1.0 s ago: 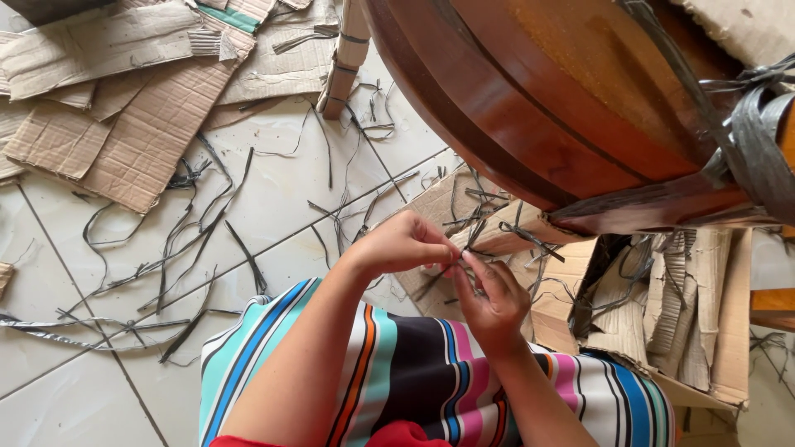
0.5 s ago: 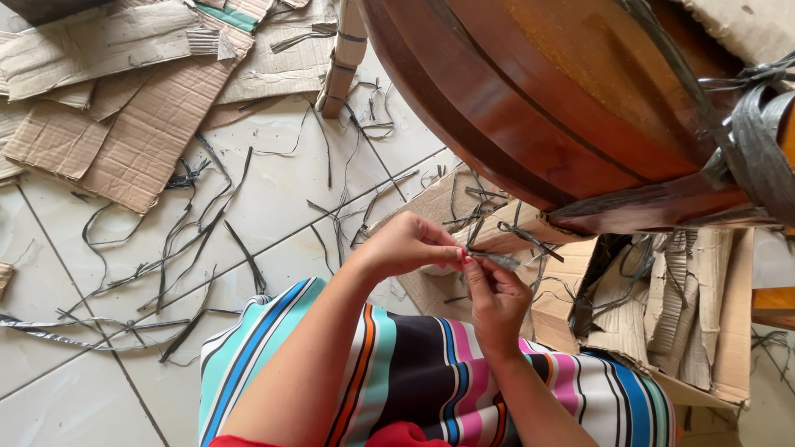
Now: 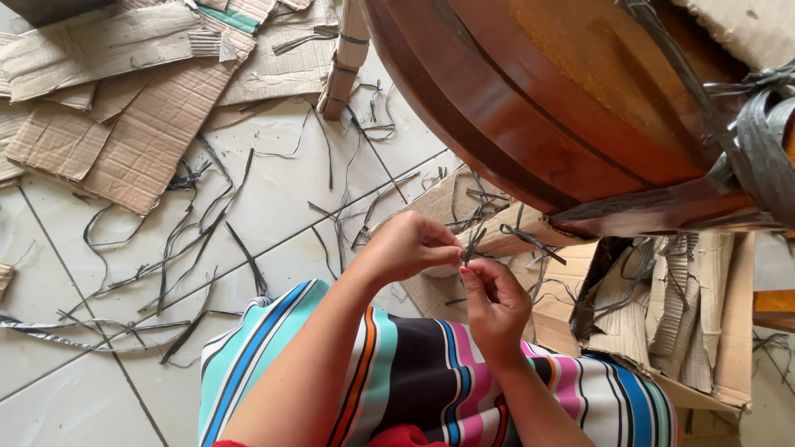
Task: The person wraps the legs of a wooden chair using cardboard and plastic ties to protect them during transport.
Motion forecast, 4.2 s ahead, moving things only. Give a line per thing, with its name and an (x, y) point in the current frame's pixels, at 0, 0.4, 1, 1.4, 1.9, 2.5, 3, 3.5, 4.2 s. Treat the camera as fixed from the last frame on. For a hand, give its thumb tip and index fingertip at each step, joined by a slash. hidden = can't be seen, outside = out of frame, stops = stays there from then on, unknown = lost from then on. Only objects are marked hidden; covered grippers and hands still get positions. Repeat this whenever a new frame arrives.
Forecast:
wooden chair with cardboard wrapping: (596, 108) (596, 108) (608, 87) (608, 28) (574, 34) (575, 47) stops
left hand: (461, 255)/(462, 253) (460, 233)/(460, 241) (443, 207)/(433, 121) (441, 136)/(446, 90) (423, 175)/(423, 145) (423, 265)/(425, 238) (414, 268)/(417, 254) (426, 240)/(436, 219) (424, 226)/(446, 205)
right hand: (467, 272)/(471, 263) (485, 293)/(475, 289) (435, 255)/(479, 227) (436, 250)/(484, 220) (439, 257)/(442, 257) (499, 298)/(497, 277) (490, 240)/(493, 234) (544, 240)/(544, 224) (563, 225)/(568, 228)

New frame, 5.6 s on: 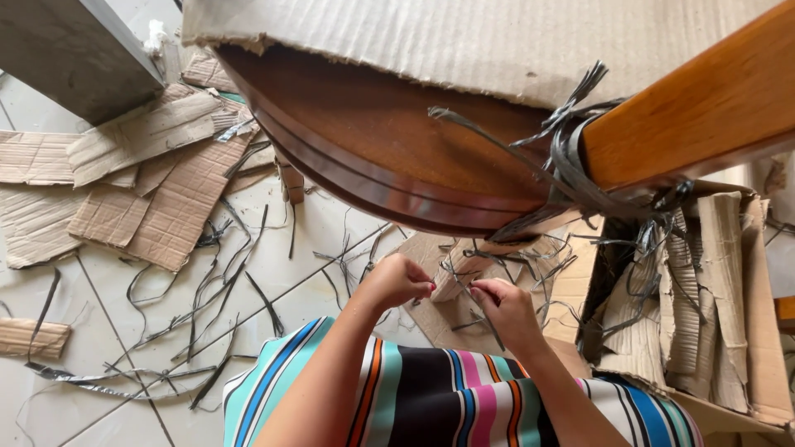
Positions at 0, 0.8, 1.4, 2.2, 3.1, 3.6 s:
left hand: (432, 291)/(433, 287) (453, 303)/(447, 300) (447, 311)/(443, 304) (442, 318)/(445, 328) (423, 261)/(433, 270) (440, 266)/(430, 274)
right hand: (473, 289)/(469, 288) (435, 319)/(432, 324) (447, 294)/(451, 302) (459, 305)/(463, 304) (453, 312)/(452, 335) (465, 309)/(471, 337)

